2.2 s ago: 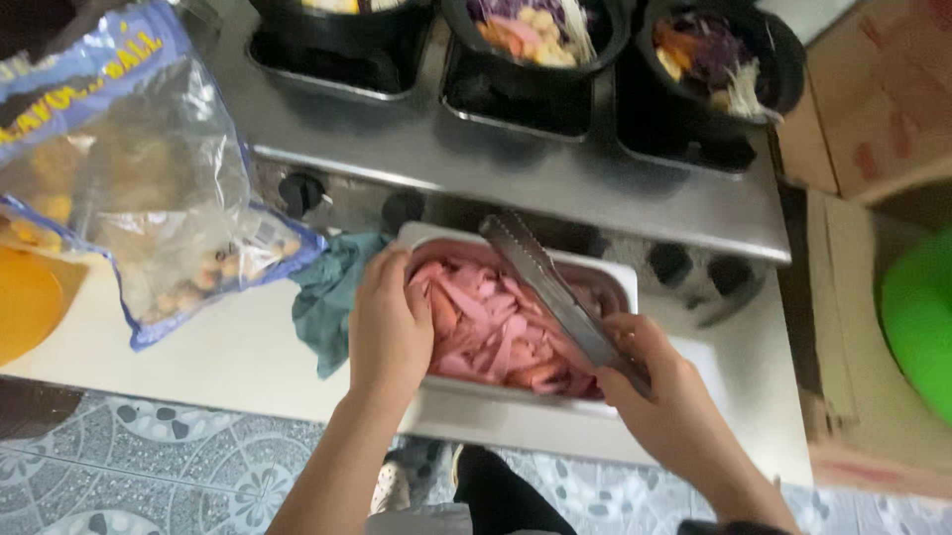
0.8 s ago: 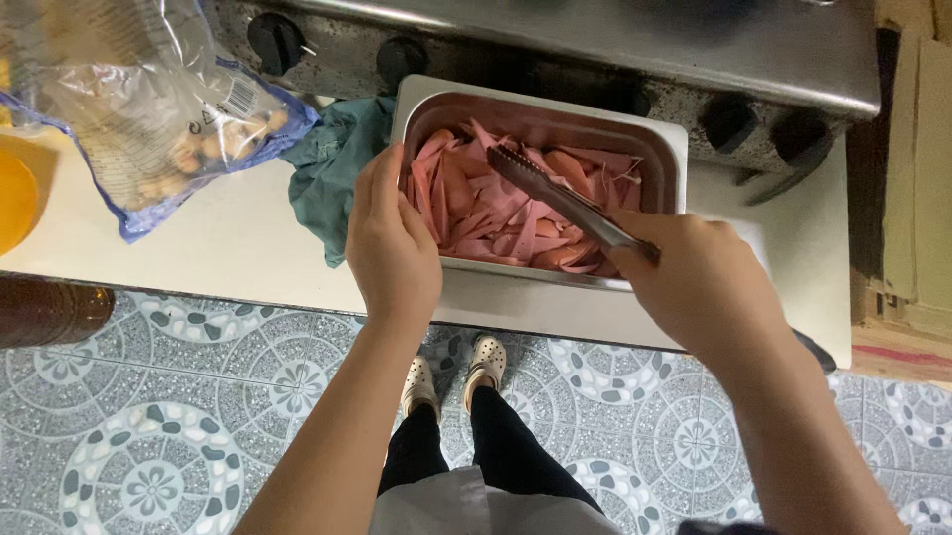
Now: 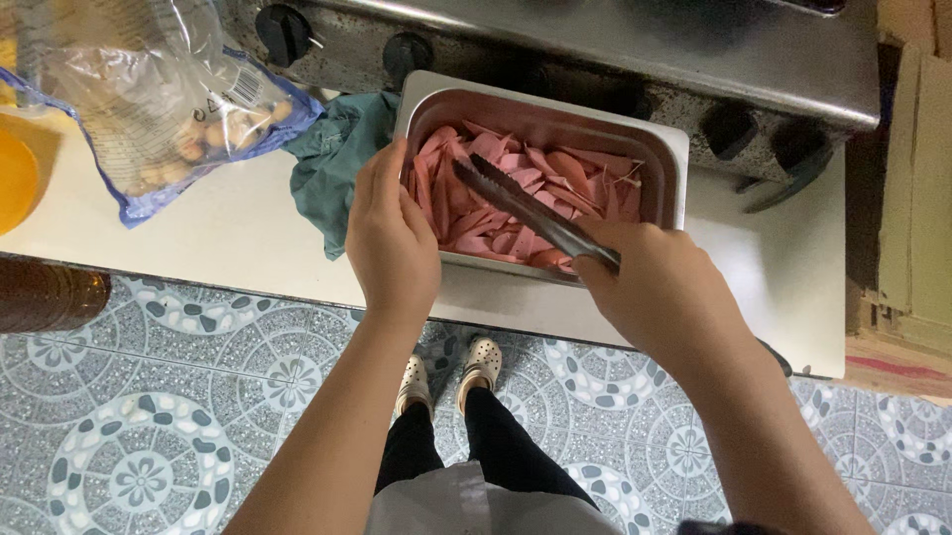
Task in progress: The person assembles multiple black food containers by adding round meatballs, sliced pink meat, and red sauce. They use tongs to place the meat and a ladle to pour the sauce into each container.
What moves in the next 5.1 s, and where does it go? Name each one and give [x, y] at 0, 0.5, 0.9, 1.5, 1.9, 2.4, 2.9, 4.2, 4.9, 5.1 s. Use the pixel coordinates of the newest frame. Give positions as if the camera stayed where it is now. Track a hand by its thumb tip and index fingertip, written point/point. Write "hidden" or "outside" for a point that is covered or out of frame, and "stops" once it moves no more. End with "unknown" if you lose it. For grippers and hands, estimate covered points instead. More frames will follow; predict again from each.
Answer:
metal serrated tongs: [583, 247] [570, 242] [585, 251] [612, 259] [627, 220] [619, 248] [630, 254] [612, 236] [639, 153] [689, 6]
small bunch of pink meat slices: hidden hidden hidden [479, 113] [487, 73] [502, 149] [499, 143] [490, 113] outside outside
left hand: [399, 186]/[399, 138] [399, 185]/[399, 139] [400, 185]/[397, 138] [400, 187]/[398, 138] [410, 165]/[400, 141] [413, 169]/[404, 143] stops
right hand: [588, 268]/[583, 242] [569, 258]/[565, 223] [581, 269]/[581, 258] [606, 264]/[582, 259] [624, 233]/[607, 228] [626, 277]/[618, 262] [624, 271]/[621, 214] [608, 251]/[608, 221] [631, 178]/[614, 170] [686, 39]/[663, 64]

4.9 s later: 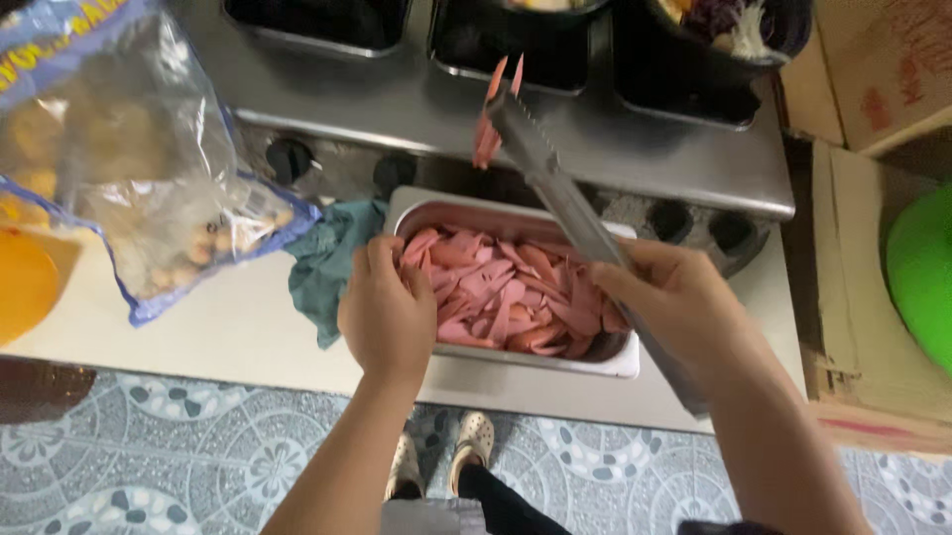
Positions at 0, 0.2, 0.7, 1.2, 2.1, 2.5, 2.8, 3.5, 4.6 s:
metal serrated tongs: [595, 250] [620, 140] [591, 25] [628, 48] [561, 318] [576, 309] [570, 314] [580, 321] [622, 54]
small bunch of pink meat slices: [492, 116] outside outside outside hidden hidden hidden hidden hidden
pink meat slice: hidden hidden hidden hidden hidden hidden [460, 245] [467, 215] hidden
right hand: [589, 271]/[576, 262] [620, 164]/[606, 180] [587, 43]/[584, 25] [624, 84]/[634, 58] [553, 333]/[553, 295] [561, 324]/[569, 291] [563, 333]/[564, 316] [571, 331]/[556, 329] [614, 45]/[591, 49]

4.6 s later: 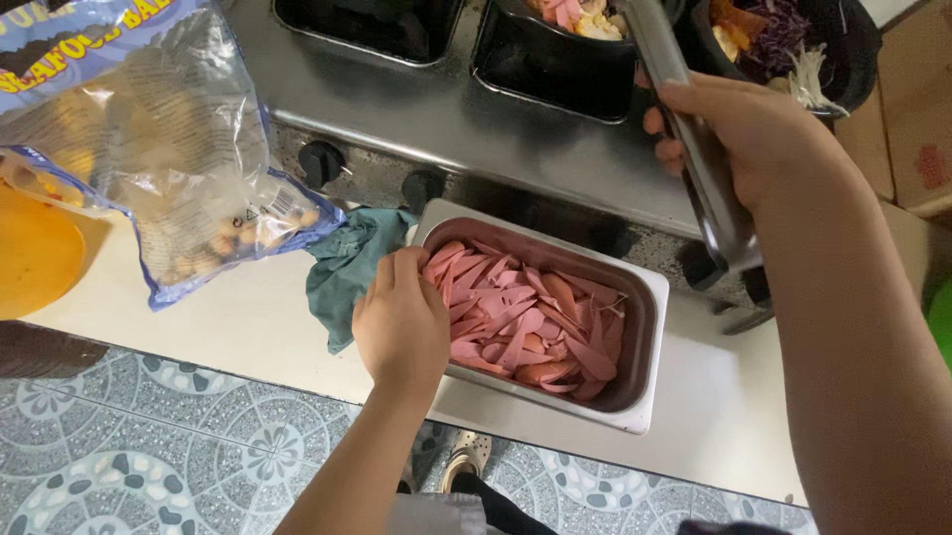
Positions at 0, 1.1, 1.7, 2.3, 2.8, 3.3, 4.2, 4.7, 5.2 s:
metal serrated tongs: [677, 97] [648, 356] [593, 357] [592, 363] [590, 358] [617, 343] [679, 76] [659, 183] [582, 331]
long pink meat slice: hidden hidden hidden [489, 275] [489, 265] [508, 217] [566, 4] outside outside
right hand: [671, 87]/[645, 88] [627, 351]/[631, 345] [596, 365]/[613, 346] [586, 372]/[597, 350] [597, 368]/[600, 357] [611, 341]/[604, 345] [654, 95]/[661, 87] [641, 206]/[647, 182] [552, 338]/[563, 295]

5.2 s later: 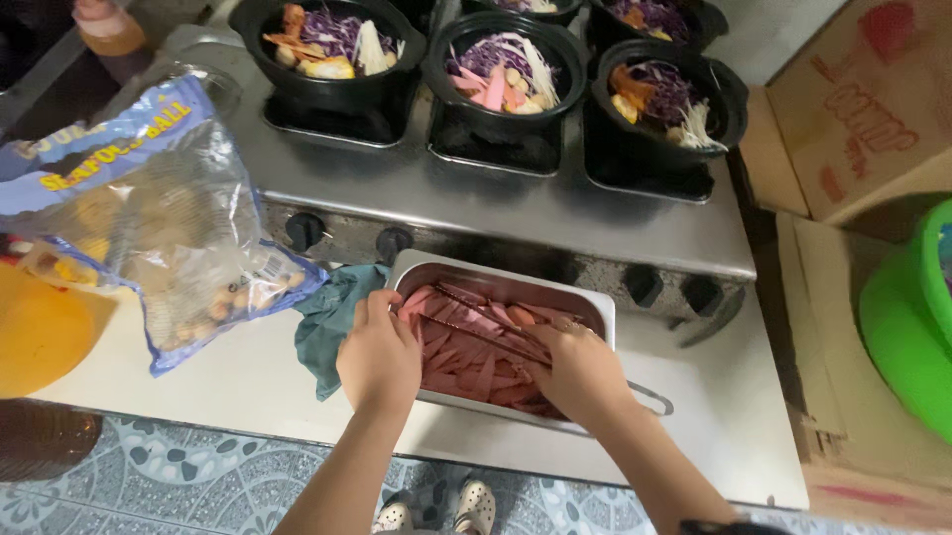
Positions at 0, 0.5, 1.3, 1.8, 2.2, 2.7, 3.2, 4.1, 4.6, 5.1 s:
metal serrated tongs: [543, 351] [577, 341] stops
steel tray of sliced pink meat: [500, 342] [531, 339] stops
wooden chopsticks: hidden hidden outside outside outside outside outside [269, 46] [330, 121] [311, 143]
left hand: [401, 315]/[395, 302] [421, 327]/[411, 302] [306, 337]/[341, 344] outside outside outside [43, 320]/[90, 323] [64, 88]/[93, 101] [141, 86]/[159, 101] [133, 102]/[153, 119]
right hand: [527, 368]/[532, 328] [527, 343]/[529, 331] [389, 347]/[384, 329] outside outside outside outside [261, 66]/[271, 75] [316, 125]/[333, 110] [298, 108]/[303, 101]

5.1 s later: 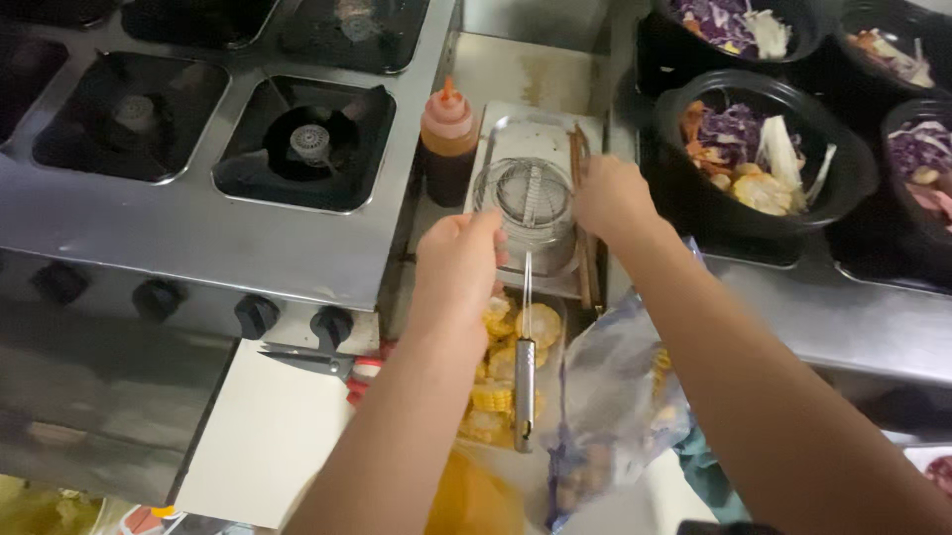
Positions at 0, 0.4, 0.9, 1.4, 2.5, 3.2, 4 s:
wooden chopsticks: [583, 215] [583, 202] [582, 180] [582, 180] [582, 180] hidden hidden
left hand: [494, 217]/[500, 229] [505, 188]/[529, 200] [656, 435]/[695, 385] outside outside [9, 221]/[61, 234] outside/[56, 2]
right hand: [581, 182]/[578, 170] [563, 112]/[521, 130] outside/[667, 410] [757, 508]/[737, 474] outside outside outside

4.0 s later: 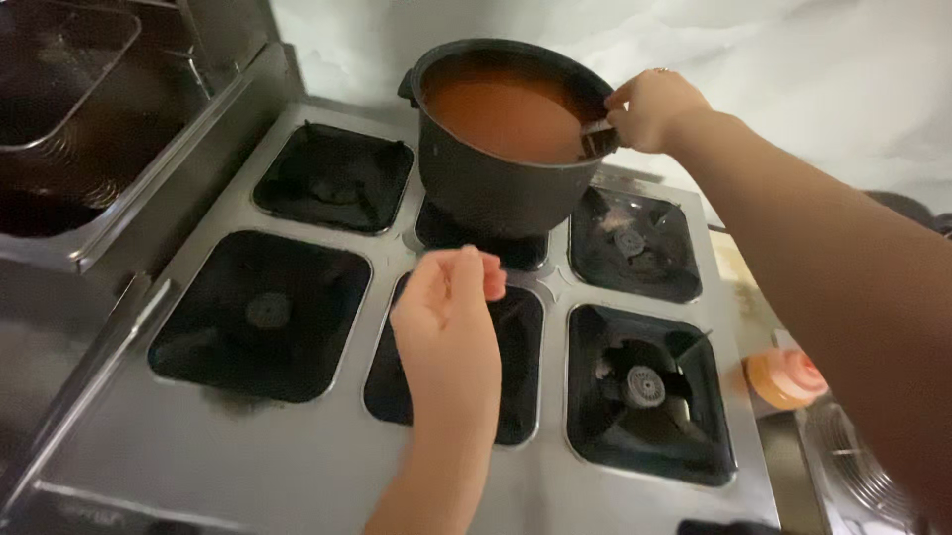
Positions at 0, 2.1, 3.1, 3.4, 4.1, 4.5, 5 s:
large dark pot of red sauce: [509, 134] [509, 134] [514, 143] [514, 147] [532, 131] [585, 206] [622, 384]
metal ladle: [598, 129] [581, 113] [604, 132] [602, 135] [632, 116] [708, 176] [771, 313]
left hand: [469, 252]/[494, 269] [433, 209]/[453, 226] [424, 67]/[421, 77] [417, 94]/[391, 99] [415, 64]/[394, 75] [450, 139]/[436, 159] [444, 437]/[439, 452]
right hand: [614, 117]/[609, 111] [590, 50]/[602, 53] [626, 116]/[629, 142] [624, 116]/[619, 147] [664, 101]/[649, 120] [755, 165]/[733, 183] [837, 304]/[786, 311]

